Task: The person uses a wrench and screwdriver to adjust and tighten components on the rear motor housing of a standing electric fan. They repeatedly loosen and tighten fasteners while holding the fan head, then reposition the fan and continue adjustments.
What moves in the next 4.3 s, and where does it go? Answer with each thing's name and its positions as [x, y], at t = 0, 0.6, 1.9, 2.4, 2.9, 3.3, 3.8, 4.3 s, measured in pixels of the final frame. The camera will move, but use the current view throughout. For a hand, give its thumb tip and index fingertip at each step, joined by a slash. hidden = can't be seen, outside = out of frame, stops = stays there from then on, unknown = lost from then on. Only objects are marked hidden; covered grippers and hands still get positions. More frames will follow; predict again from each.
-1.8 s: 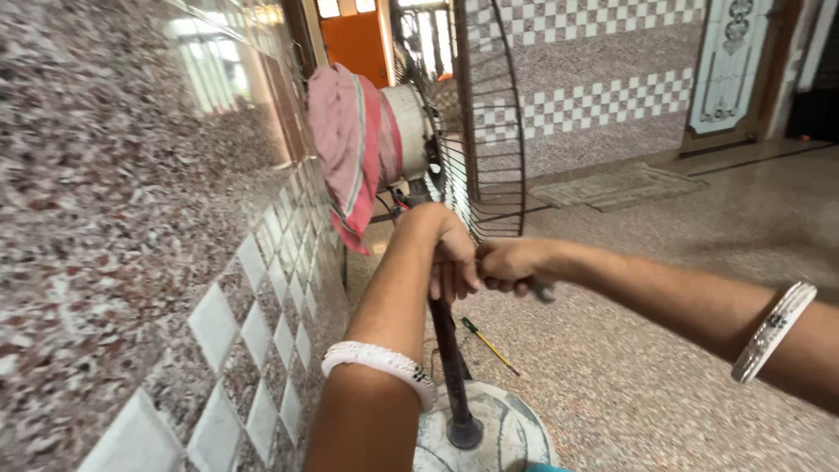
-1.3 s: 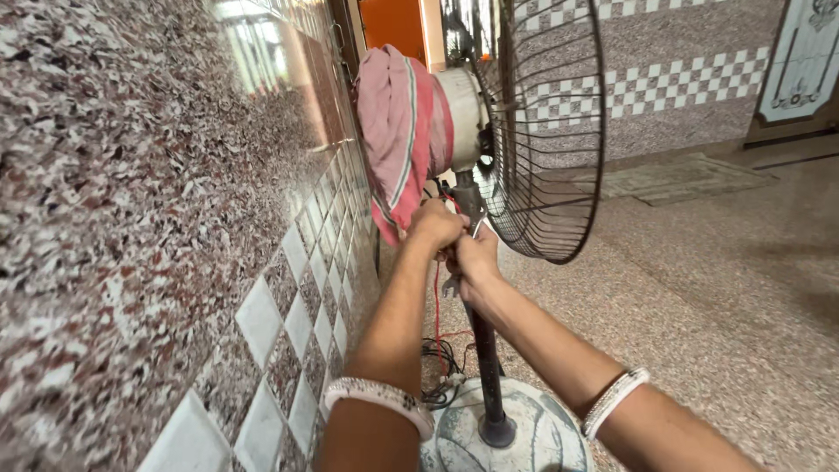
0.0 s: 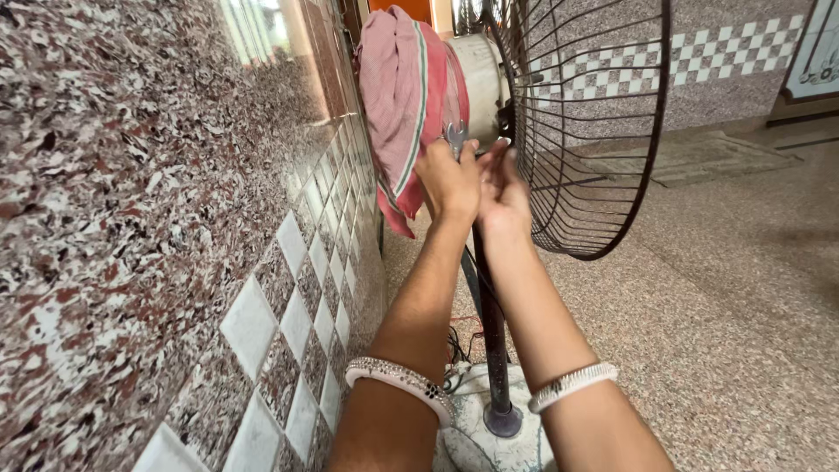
silver open-ended wrench: [454, 144] [474, 138] [477, 140] [478, 132] stops
left hand: [470, 139]/[467, 146] [489, 136]/[478, 147] [492, 136]/[475, 150] [493, 131]/[476, 140] [493, 133]/[476, 141] [498, 131]/[478, 137] stops
right hand: [511, 152]/[507, 150] [514, 144]/[505, 147] [514, 147]/[508, 149] [515, 142]/[507, 140] [510, 143]/[501, 137] [514, 138]/[500, 132] [513, 133]/[499, 124] [513, 139]/[506, 136]

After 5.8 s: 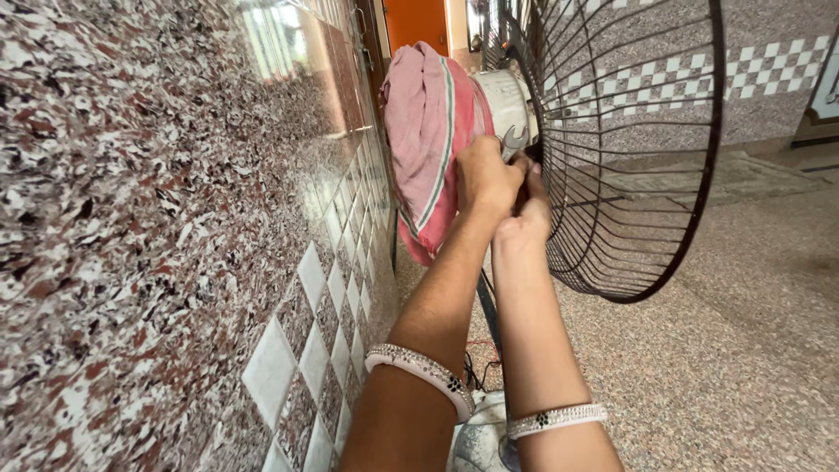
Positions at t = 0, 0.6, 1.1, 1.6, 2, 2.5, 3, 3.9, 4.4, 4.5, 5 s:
silver open-ended wrench: [510, 148] [510, 147] [511, 147] [511, 147] [512, 147] [514, 150] [518, 152] [505, 169] stops
left hand: [526, 158]/[504, 156] [524, 158]/[503, 157] [524, 157]/[503, 155] [523, 155]/[504, 153] [522, 156]/[503, 155] [525, 158]/[510, 152] [523, 163]/[522, 156] [524, 166]/[519, 159] [523, 168]/[526, 159] [517, 171]/[523, 164] [531, 172]/[531, 157]
right hand: [538, 164]/[523, 151] [538, 169]/[524, 155] [540, 166]/[522, 153] [537, 167]/[522, 153] [538, 165]/[520, 150] [540, 169]/[522, 151] [535, 167]/[521, 155] [541, 176]/[532, 170] [535, 194]/[533, 168] [536, 194]/[530, 167] [545, 183]/[536, 175]

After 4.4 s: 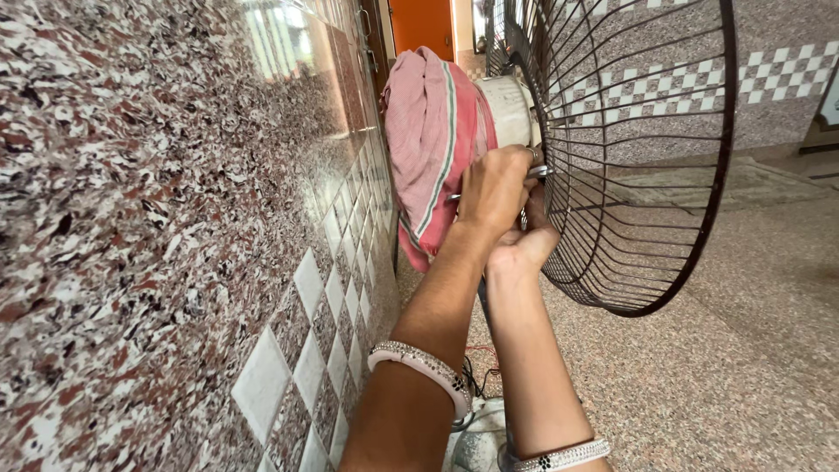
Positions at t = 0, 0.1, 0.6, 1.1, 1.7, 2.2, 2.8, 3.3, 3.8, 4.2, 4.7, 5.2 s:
silver open-ended wrench: [506, 182] [506, 183] [505, 186] [509, 185] [502, 161] [436, 157] [480, 136] [485, 108] [490, 78] [499, 69] hidden hidden
pedestal fan with black wire guard: [532, 143] [532, 143] [536, 143] [535, 142] [525, 139] [497, 145] [506, 151] [511, 156] [525, 158] [527, 156] [527, 168] [522, 175]
left hand: [524, 178]/[527, 169] [518, 180]/[524, 174] [532, 182]/[532, 166] [521, 182]/[527, 177] [531, 164]/[522, 160] [454, 130]/[464, 146] [464, 154]/[488, 163] [503, 163]/[516, 173] [511, 152]/[517, 165] [510, 160]/[522, 171] [513, 165]/[518, 173] [516, 178]/[512, 185]
right hand: [537, 203]/[534, 177] [537, 204]/[531, 177] [546, 193]/[537, 184] [541, 195]/[530, 183] [514, 199]/[493, 185] [469, 174]/[464, 168] [498, 108]/[521, 110] [505, 128]/[515, 128] [522, 130]/[530, 118] [520, 142]/[527, 126] [520, 147]/[530, 133] [513, 161]/[530, 142]

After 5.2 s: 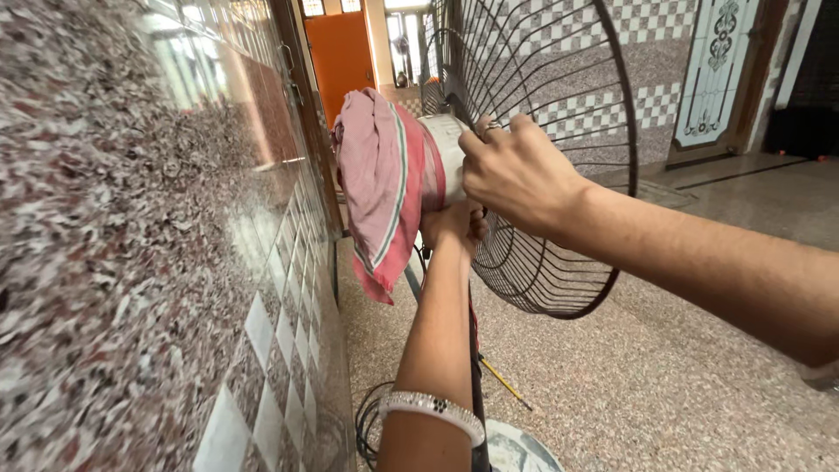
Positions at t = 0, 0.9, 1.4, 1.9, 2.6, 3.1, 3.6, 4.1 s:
silver open-ended wrench: hidden hidden hidden [466, 98] [532, 204] [498, 269] [476, 244] hidden
pedestal fan with black wire guard: [482, 197] [471, 198] [471, 185] [469, 179] [499, 145] [504, 172] [485, 169] [468, 161]
left hand: [476, 200]/[474, 207] [466, 190]/[466, 198] [479, 180]/[474, 195] [480, 181]/[475, 187] [461, 181]/[467, 183] [475, 239]/[466, 243] [461, 229]/[460, 231] [460, 206]/[458, 187]
right hand: [495, 181]/[509, 164] [488, 208]/[501, 184] [493, 186]/[510, 167] [493, 154]/[509, 143] [568, 240]/[563, 219] [494, 279]/[488, 283] [469, 256]/[463, 250] [446, 209]/[442, 198]

